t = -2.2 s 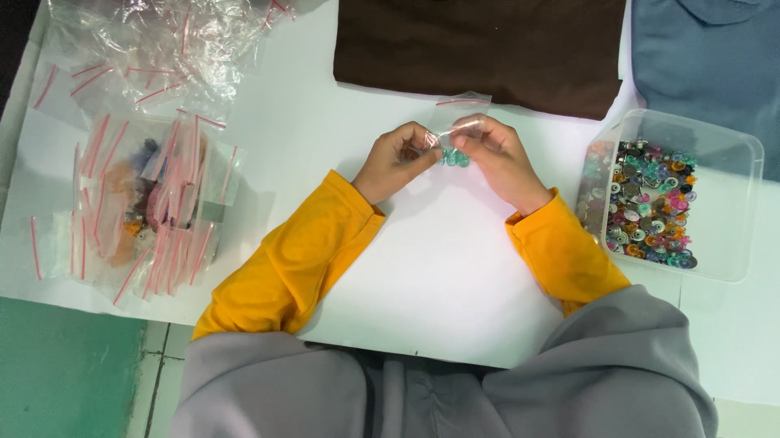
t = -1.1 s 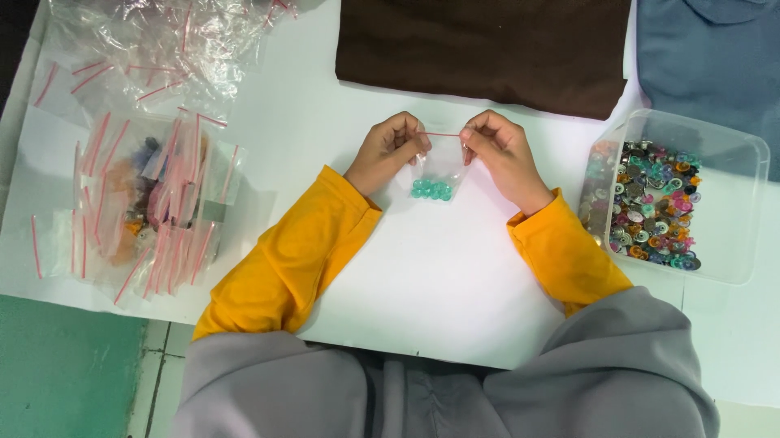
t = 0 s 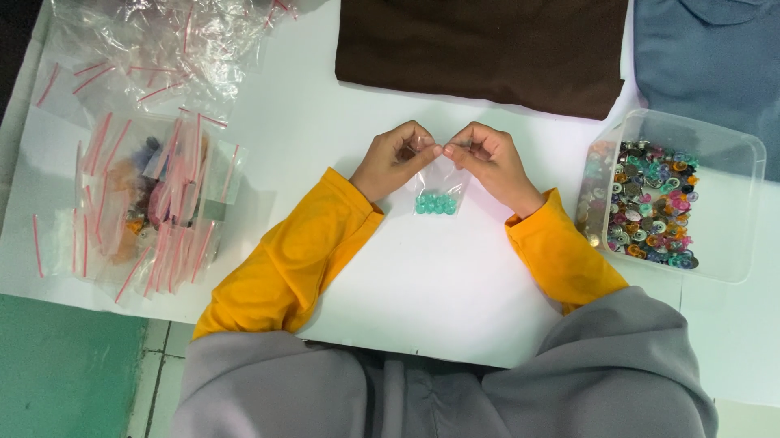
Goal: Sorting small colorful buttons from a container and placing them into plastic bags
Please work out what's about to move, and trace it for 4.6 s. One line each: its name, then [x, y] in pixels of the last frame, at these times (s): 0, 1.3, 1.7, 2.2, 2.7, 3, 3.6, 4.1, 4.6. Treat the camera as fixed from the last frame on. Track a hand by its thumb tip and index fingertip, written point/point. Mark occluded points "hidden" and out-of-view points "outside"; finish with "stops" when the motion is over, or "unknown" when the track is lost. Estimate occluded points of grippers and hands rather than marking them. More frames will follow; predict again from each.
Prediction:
small zip bag of teal buttons: [439, 183] [437, 169] [434, 175] [433, 181] [433, 179] [434, 180] [391, 213] [156, 217] [116, 187]
left hand: [439, 150]/[430, 148] [425, 134]/[420, 140] [430, 138]/[423, 141] [433, 142]/[426, 148] [430, 138]/[424, 143] [427, 140]/[420, 146] [399, 234]/[383, 210] [185, 251]/[114, 212] [162, 223]/[94, 201]
right hand: [445, 150]/[449, 152] [463, 134]/[468, 143] [449, 146]/[452, 149] [445, 151]/[445, 151] [450, 146]/[446, 144] [454, 148]/[451, 147] [405, 228]/[412, 225] [175, 194]/[154, 194] [134, 165]/[114, 171]

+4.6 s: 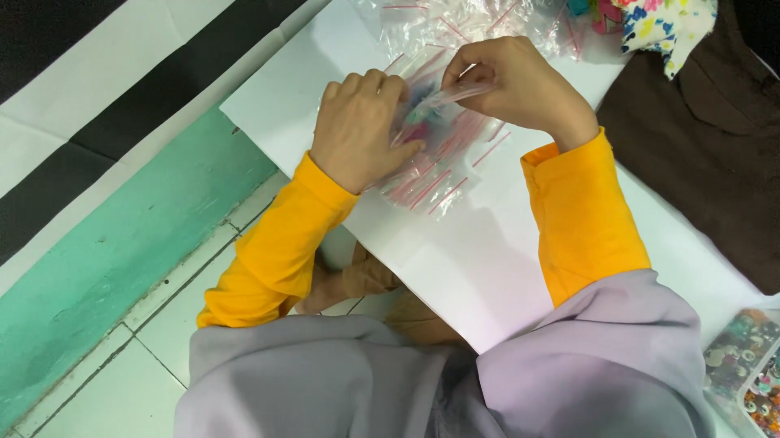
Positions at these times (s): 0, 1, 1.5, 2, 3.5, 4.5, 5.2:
small zip bag of teal buttons: [436, 105] [400, 122] [394, 123] [399, 124] hidden hidden hidden
left hand: [422, 148]/[398, 100] [385, 163]/[366, 130] [398, 164]/[368, 158] [409, 195]/[394, 146] [606, 285]/[621, 261] [704, 395]/[750, 355] outside
right hand: [465, 98]/[449, 93] [426, 115]/[416, 112] [436, 123]/[402, 119] [422, 133]/[395, 117] [623, 282]/[638, 263] [735, 414]/outside outside

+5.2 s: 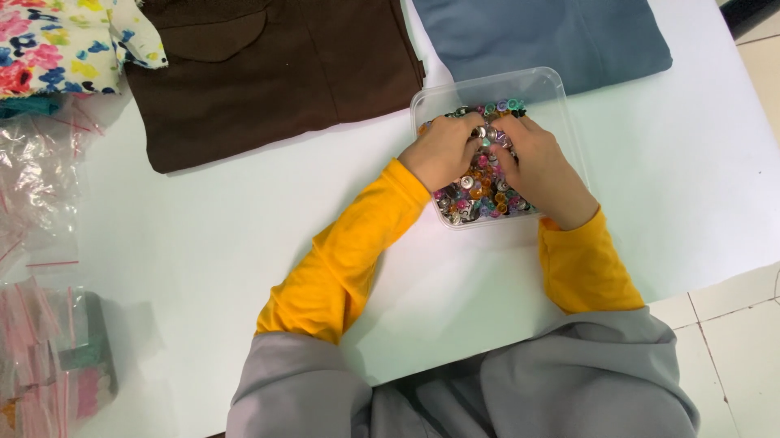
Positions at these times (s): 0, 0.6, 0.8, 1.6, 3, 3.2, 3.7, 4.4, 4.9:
orange button: hidden hidden hidden hidden [479, 123] [480, 123] [449, 127] [290, 190] [307, 183]
orange button: hidden hidden hidden hidden [495, 146] [502, 141] [509, 116] [350, 196] [345, 171]
left hand: [477, 139]/[481, 126] [458, 212]/[481, 127] [456, 192]/[475, 132] [462, 168]/[472, 153] [482, 135]/[483, 121] [479, 132]/[485, 120] [447, 135]/[454, 112] [284, 200]/[283, 189] [305, 194]/[301, 183]
right hand: [497, 144]/[492, 126] [466, 207]/[478, 145] [478, 206]/[478, 145] [487, 182]/[487, 159] [497, 153]/[493, 142] [496, 142]/[499, 139] [511, 115]/[504, 109] [344, 203]/[336, 197] [335, 180]/[326, 170]

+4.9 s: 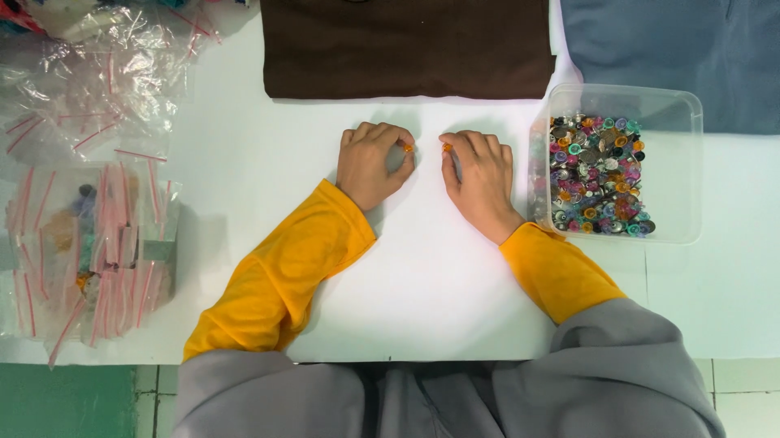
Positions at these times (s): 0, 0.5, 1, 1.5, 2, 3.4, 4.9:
orange button: hidden hidden hidden hidden hidden [552, 121] [333, 149]
orange button: hidden hidden hidden hidden hidden [631, 142] [367, 146]
left hand: [408, 158]/[409, 146] [415, 161]/[412, 138] [575, 161]/[593, 145] [562, 135]/[561, 138] [565, 129]/[565, 130] [554, 128]/[557, 122] [338, 158]/[330, 146]
right hand: [446, 152]/[442, 140] [446, 161]/[448, 139] [614, 155]/[609, 137] [589, 162]/[581, 155] [588, 163]/[575, 153] [633, 142]/[631, 134] [372, 151]/[364, 142]

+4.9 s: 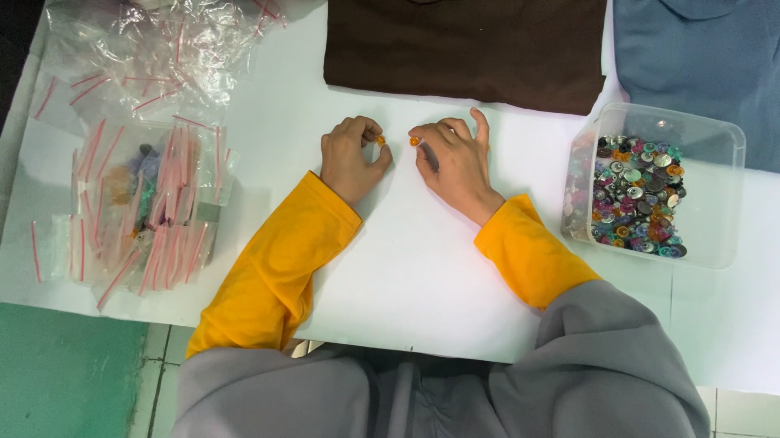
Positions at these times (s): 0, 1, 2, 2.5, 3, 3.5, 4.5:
orange button: hidden hidden hidden hidden hidden [687, 162] [512, 162]
left hand: [384, 150]/[379, 137] [585, 205]/[622, 163] [625, 167]/[617, 170] [614, 196]/[631, 172] [674, 181]/[686, 159] [684, 169]/[688, 149] [512, 166]/[521, 161]
right hand: [420, 147]/[414, 137] [639, 233]/[656, 163] [666, 188]/[669, 170] [686, 183]/[673, 161] [689, 189]/[677, 165] [685, 179]/[681, 155] [609, 203]/[629, 186]

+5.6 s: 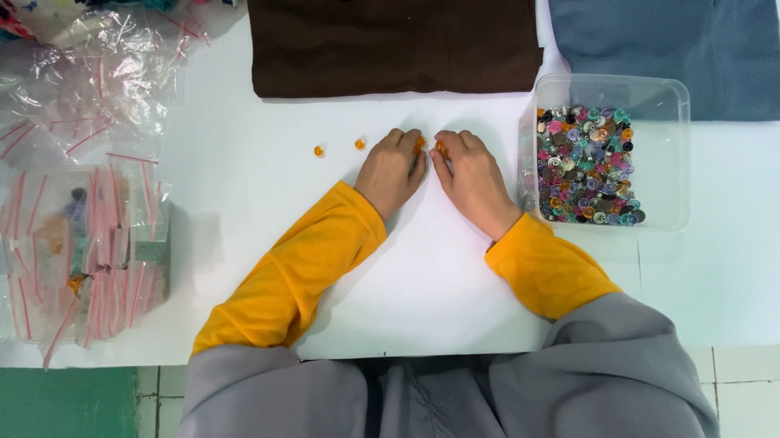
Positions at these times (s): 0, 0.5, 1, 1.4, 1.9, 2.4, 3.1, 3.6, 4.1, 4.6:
orange button: hidden hidden hidden hidden hidden hidden hidden [600, 156] [440, 157] [308, 157]
orange button: hidden hidden hidden hidden hidden [589, 164] [604, 153] [618, 143] [484, 184] [373, 151]
left hand: [421, 154]/[418, 133] [417, 156]/[416, 141] [416, 168]/[410, 141] [441, 173]/[445, 139] [556, 167]/[562, 170] [553, 151]/[562, 151] [552, 184]/[550, 200] [600, 164]/[608, 154] [406, 143]/[421, 132] [312, 165]/[306, 142]
right hand: [434, 152]/[440, 138] [440, 149]/[443, 138] [438, 161]/[447, 138] [449, 206]/[453, 177] [579, 205]/[588, 179] [586, 171]/[582, 164] [603, 161]/[590, 155] [612, 148]/[613, 138] [481, 187]/[483, 169] [374, 157]/[364, 145]

